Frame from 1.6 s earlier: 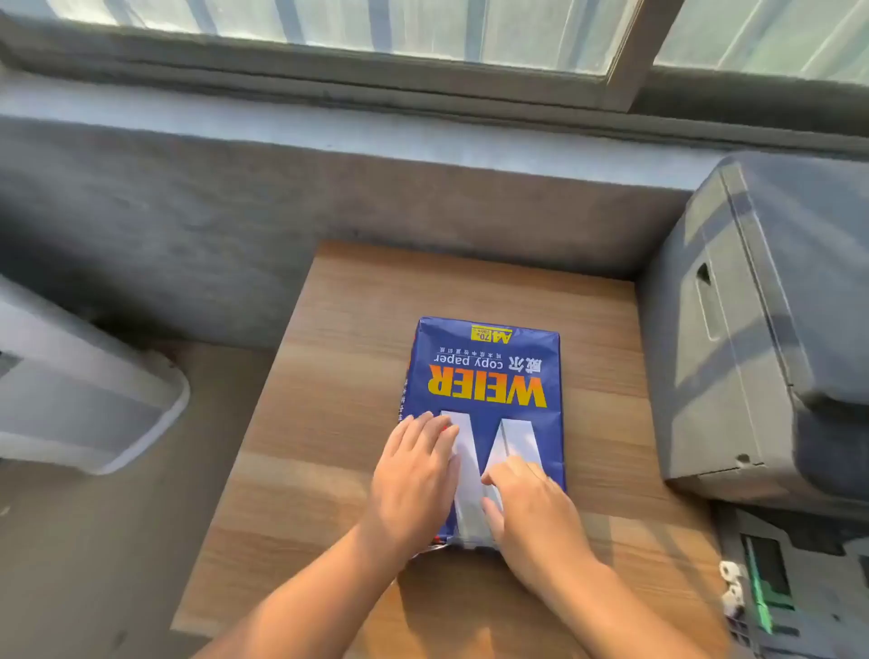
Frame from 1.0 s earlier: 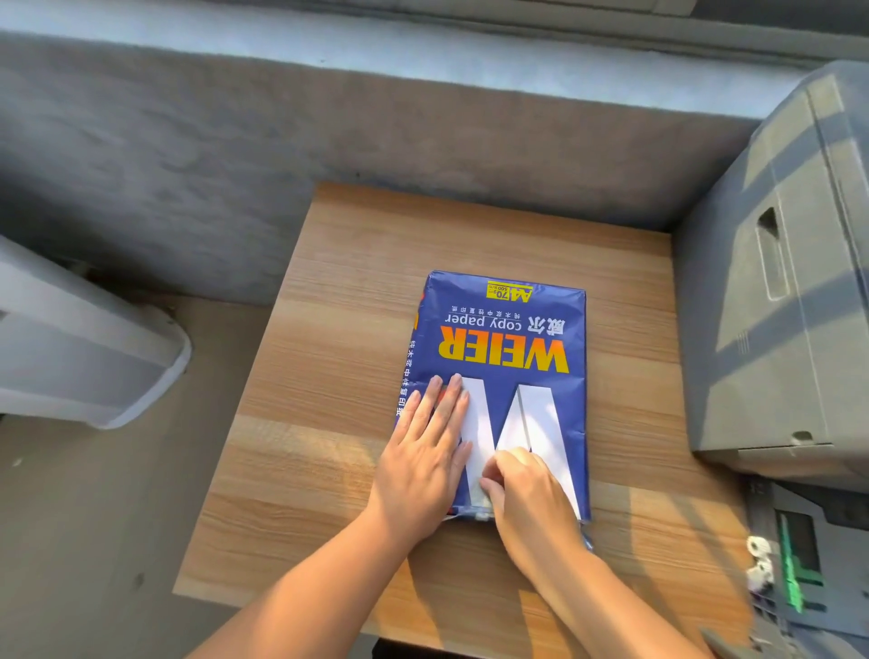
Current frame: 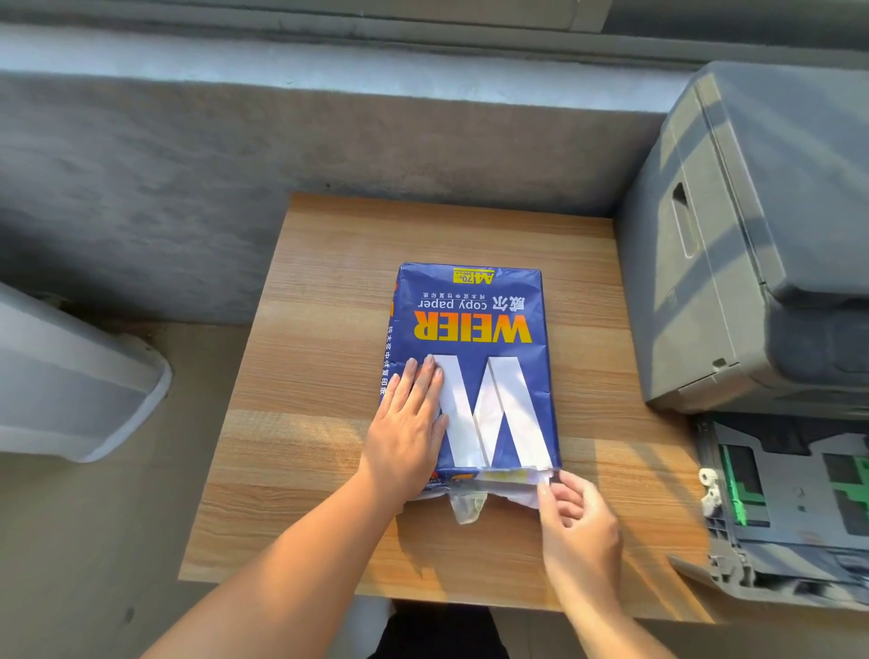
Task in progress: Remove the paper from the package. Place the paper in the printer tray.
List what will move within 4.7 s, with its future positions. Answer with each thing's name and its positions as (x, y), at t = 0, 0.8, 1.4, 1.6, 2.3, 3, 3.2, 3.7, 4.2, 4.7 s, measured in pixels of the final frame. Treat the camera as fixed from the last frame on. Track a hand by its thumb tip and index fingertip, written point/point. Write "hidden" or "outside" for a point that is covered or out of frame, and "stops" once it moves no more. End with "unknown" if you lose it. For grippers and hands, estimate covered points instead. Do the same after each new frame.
stack of white paper: hidden (505, 478) (482, 516) (484, 519) (474, 539) outside outside outside outside outside
left hand: (443, 412)/(434, 370) (440, 419)/(433, 376) (423, 426)/(416, 387) (401, 486)/(382, 451) (398, 510)/(382, 470) outside/(369, 632) outside outside outside (850, 627)/(783, 564)
right hand: (542, 483)/(550, 476) (540, 475)/(547, 475) (553, 541)/(557, 516) (548, 531)/(555, 494) (523, 554)/(542, 485) outside/(570, 631) outside outside outside outside

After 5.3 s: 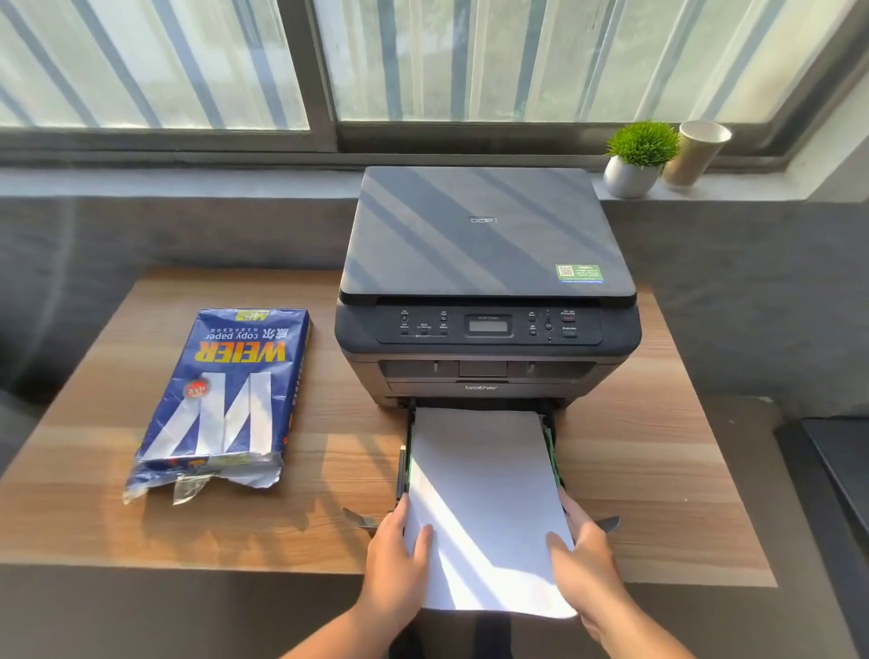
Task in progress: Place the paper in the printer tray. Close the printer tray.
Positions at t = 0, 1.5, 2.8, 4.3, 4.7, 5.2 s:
stack of white paper: (485, 504) (487, 469) (477, 442) stops
left hand: (429, 522)/(401, 492) (421, 511)/(408, 487) (403, 468)/(399, 455) (417, 458)/(410, 436) (448, 586)/(450, 576) (448, 581)/(446, 541)
right hand: (552, 540)/(554, 491) (549, 490)/(547, 453) (529, 447)/(548, 421) (548, 457)/(550, 461) (524, 580)/(512, 563) (526, 576)/(513, 543)

